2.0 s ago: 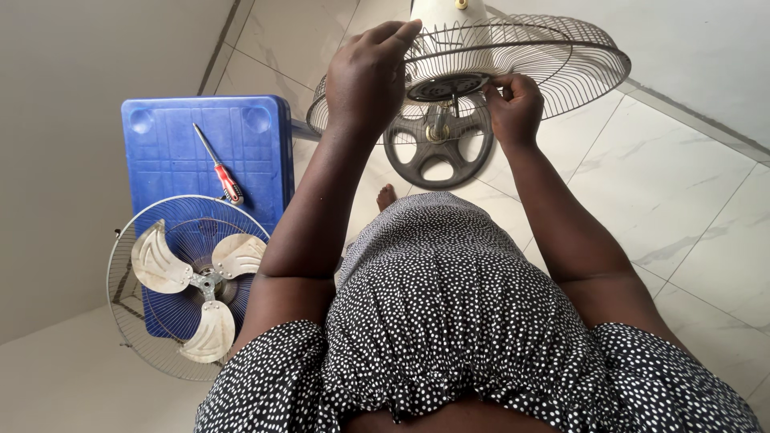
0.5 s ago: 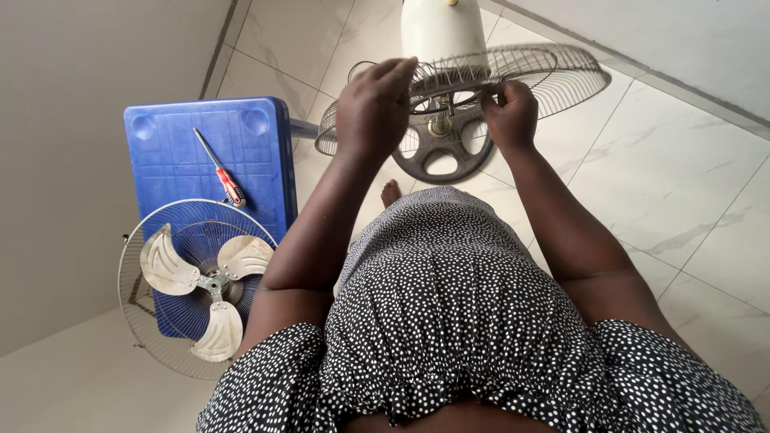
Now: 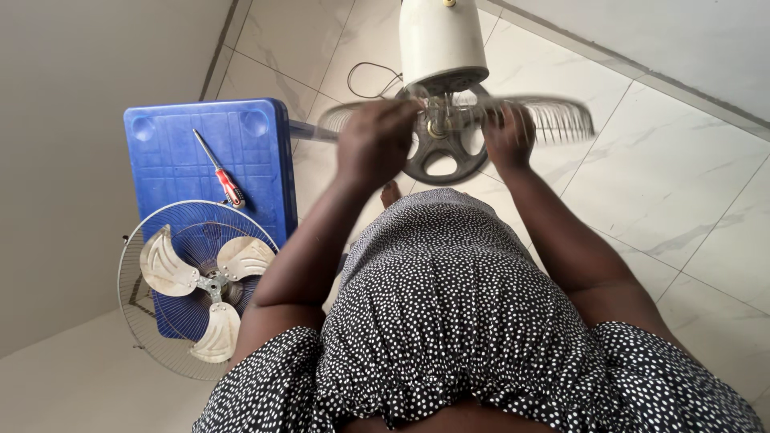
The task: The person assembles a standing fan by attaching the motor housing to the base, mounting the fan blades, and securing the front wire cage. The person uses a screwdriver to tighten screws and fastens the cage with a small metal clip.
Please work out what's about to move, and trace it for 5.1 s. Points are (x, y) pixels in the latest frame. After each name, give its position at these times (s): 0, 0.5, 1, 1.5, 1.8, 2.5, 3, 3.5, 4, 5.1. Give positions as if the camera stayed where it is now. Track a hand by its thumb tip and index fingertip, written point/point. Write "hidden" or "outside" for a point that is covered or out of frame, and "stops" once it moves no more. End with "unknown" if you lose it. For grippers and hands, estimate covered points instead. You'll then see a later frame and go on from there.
dark wire rear fan guard: (457, 118) (461, 129) (447, 91) (446, 80) (448, 76) (452, 75) (457, 74) (476, 71) (460, 78) (478, 76)
left hand: (406, 119)/(419, 106) (422, 140)/(433, 129) (357, 91)/(361, 79) (351, 72)/(361, 55) (365, 55)/(375, 38) (396, 38)/(414, 20) (440, 34)/(459, 7) (459, 32)/(472, 26) (487, 21)/(494, 17) (474, 64)/(487, 29)
right hand: (484, 110)/(499, 111) (488, 119)/(500, 117) (476, 87)/(483, 85) (489, 76)/(498, 75) (495, 75)/(504, 76) (500, 75)/(508, 76) (478, 90)/(486, 90) (479, 83)/(485, 84) (471, 82)/(482, 89) (456, 87)/(459, 83)

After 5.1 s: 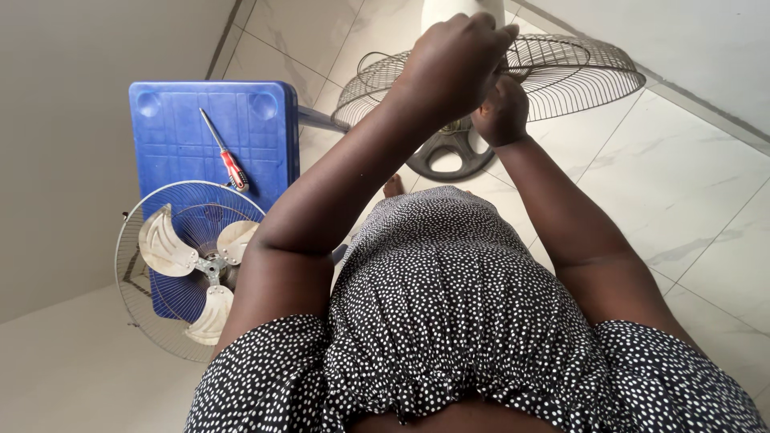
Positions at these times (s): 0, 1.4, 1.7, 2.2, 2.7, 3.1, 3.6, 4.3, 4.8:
dark wire rear fan guard: (496, 77) (476, 81) (479, 76) (474, 79) (473, 74) (470, 73) (481, 77) (487, 78) (490, 73)
left hand: (494, 64)/(510, 28) (410, 87)/(400, 64) (434, 77)/(450, 52) (418, 54)/(440, 28) (410, 36)/(428, 0) (385, 26)/(400, 4) (408, 35)/(424, 8) (445, 31)/(471, 0) (471, 13)/(479, 16)
right hand: (472, 88)/(475, 83) (476, 88)/(484, 91) (478, 82)/(487, 81) (474, 85)/(485, 85) (494, 99)/(502, 100) (485, 107)/(493, 99) (484, 100)/(487, 94) (476, 101)/(479, 94) (478, 94)/(481, 93)

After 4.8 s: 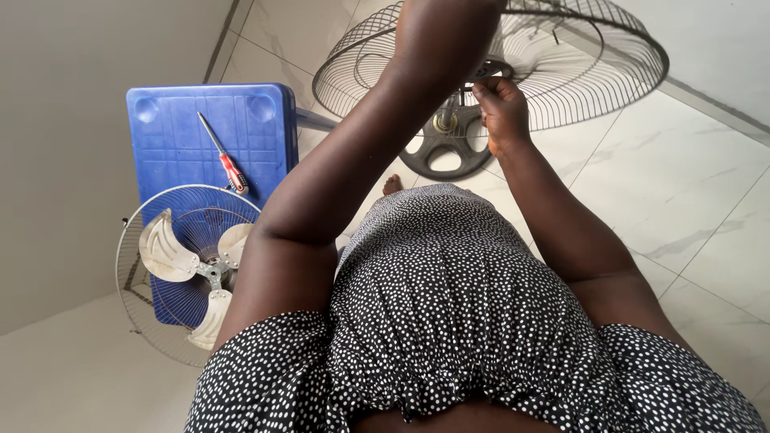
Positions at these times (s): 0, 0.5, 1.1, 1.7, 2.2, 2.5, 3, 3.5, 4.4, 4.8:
dark wire rear fan guard: (487, 66) (477, 68) (467, 90) (459, 126) (460, 122) (463, 93) (464, 74) (467, 70) (461, 132) (450, 152)
left hand: (468, 5)/(475, 7) (453, 18)/(466, 13) (433, 67)/(452, 44) (434, 164)/(449, 135) (410, 120)/(414, 110) (385, 71)/(392, 55) (380, 38)/(380, 22) (355, 35)/(354, 20) (401, 115)/(405, 102) (422, 143)/(422, 133)
right hand: (476, 87)/(478, 86) (482, 88)/(484, 86) (479, 96)/(484, 91) (475, 125)/(477, 126) (474, 123)/(480, 120) (485, 103)/(488, 97) (506, 91)/(510, 90) (504, 97)/(508, 92) (473, 152)/(469, 148) (500, 165)/(473, 167)

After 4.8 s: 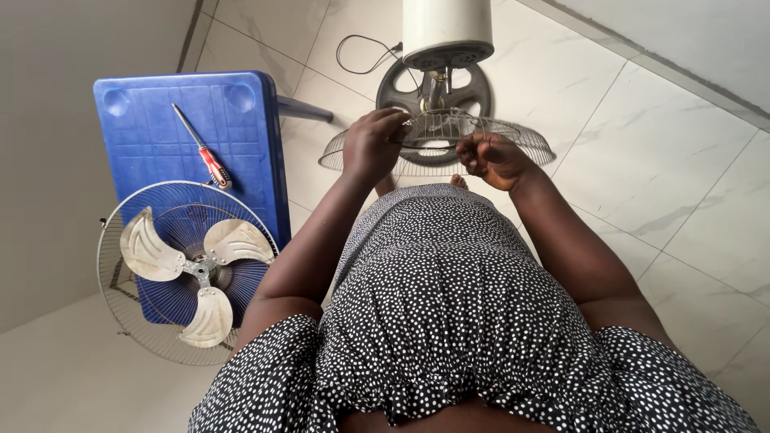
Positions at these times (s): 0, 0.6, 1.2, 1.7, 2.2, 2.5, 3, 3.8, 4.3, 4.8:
dark wire rear fan guard: (438, 136) (454, 131) (468, 131) (465, 133) (465, 136) (466, 133) (467, 133) (462, 125) stops
left hand: (409, 128)/(409, 117) (421, 137)/(412, 102) (450, 33)/(385, 4) (381, 44)/(388, 49) (439, 76)/(447, 85) (451, 83)/(442, 87) (423, 60)/(409, 75) (457, 42)/(390, 15) (437, 41)/(392, 26) (443, 39)/(394, 32)
right hand: (490, 147)/(463, 150) (481, 128)/(471, 140) (483, 133)/(474, 142) (480, 135)/(472, 144) (478, 135)/(470, 144) (480, 135)/(472, 144) (482, 133)/(475, 141) (477, 122)/(469, 132) (476, 121)/(469, 130) (478, 115)/(471, 125)

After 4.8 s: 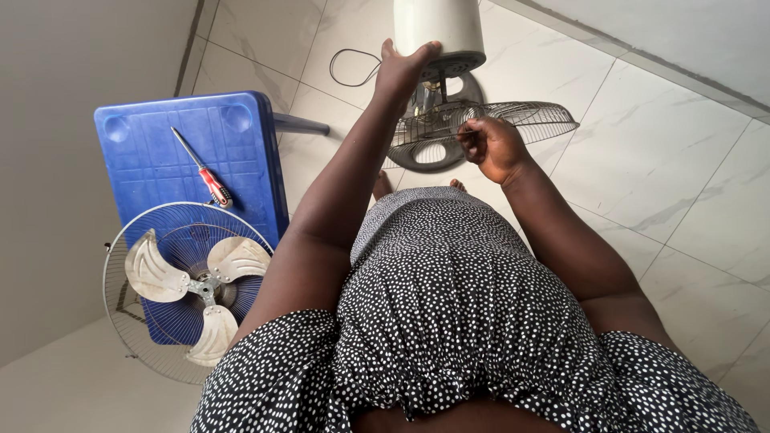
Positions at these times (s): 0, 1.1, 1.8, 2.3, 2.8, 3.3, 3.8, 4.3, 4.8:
dark wire rear fan guard: (458, 126) (488, 119) (532, 48) (531, 35) (533, 37) (529, 40) (539, 47) (529, 47) (527, 41)
white fan motor housing: (439, 29) (435, 27) (443, 27) (450, 27) (451, 22) (448, 28) (460, 38) (451, 39) (450, 36)
left hand: (436, 49)/(387, 45) (426, 18)/(378, 27) (445, 33)/(404, 23) (441, 37)/(425, 28) (441, 28)/(424, 30) (434, 37)/(420, 37) (452, 48)/(437, 44) (434, 48)/(418, 44) (432, 48)/(422, 46)
right hand: (474, 121)/(468, 131) (498, 108)/(495, 117) (489, 60)/(489, 70) (485, 64)/(494, 73) (485, 61)/(493, 71) (482, 64)/(492, 75) (492, 73)/(499, 83) (485, 75)/(489, 84) (489, 73)/(491, 81)

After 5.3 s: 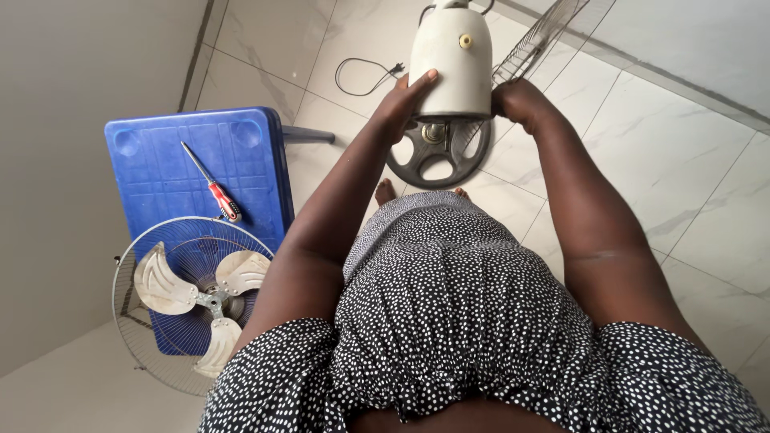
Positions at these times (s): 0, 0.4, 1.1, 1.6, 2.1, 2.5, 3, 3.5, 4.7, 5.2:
dark wire rear fan guard: (517, 70) (517, 71) (514, 102) (478, 163) (468, 177) (462, 173) (470, 161) (474, 129) (475, 126) (469, 121)
white fan motor housing: (451, 63) (453, 62) (456, 61) (453, 73) (462, 86) stops
left hand: (433, 72)/(422, 76) (433, 71)/(427, 69) (433, 64)/(426, 73) (431, 111)/(405, 102) (432, 171)/(431, 140) (413, 154)/(427, 139) (425, 134)/(415, 105) (439, 153)/(434, 146) (437, 124)/(441, 128) (432, 117)/(434, 123)
right hand: (489, 97)/(490, 107) (487, 94)/(484, 102) (508, 109)/(500, 120) (494, 148)/(489, 157) (485, 158)/(475, 167) (482, 162)/(474, 168) (516, 130)/(504, 145) (557, 112)/(544, 128) (582, 120)/(565, 143) (596, 116)/(576, 142)

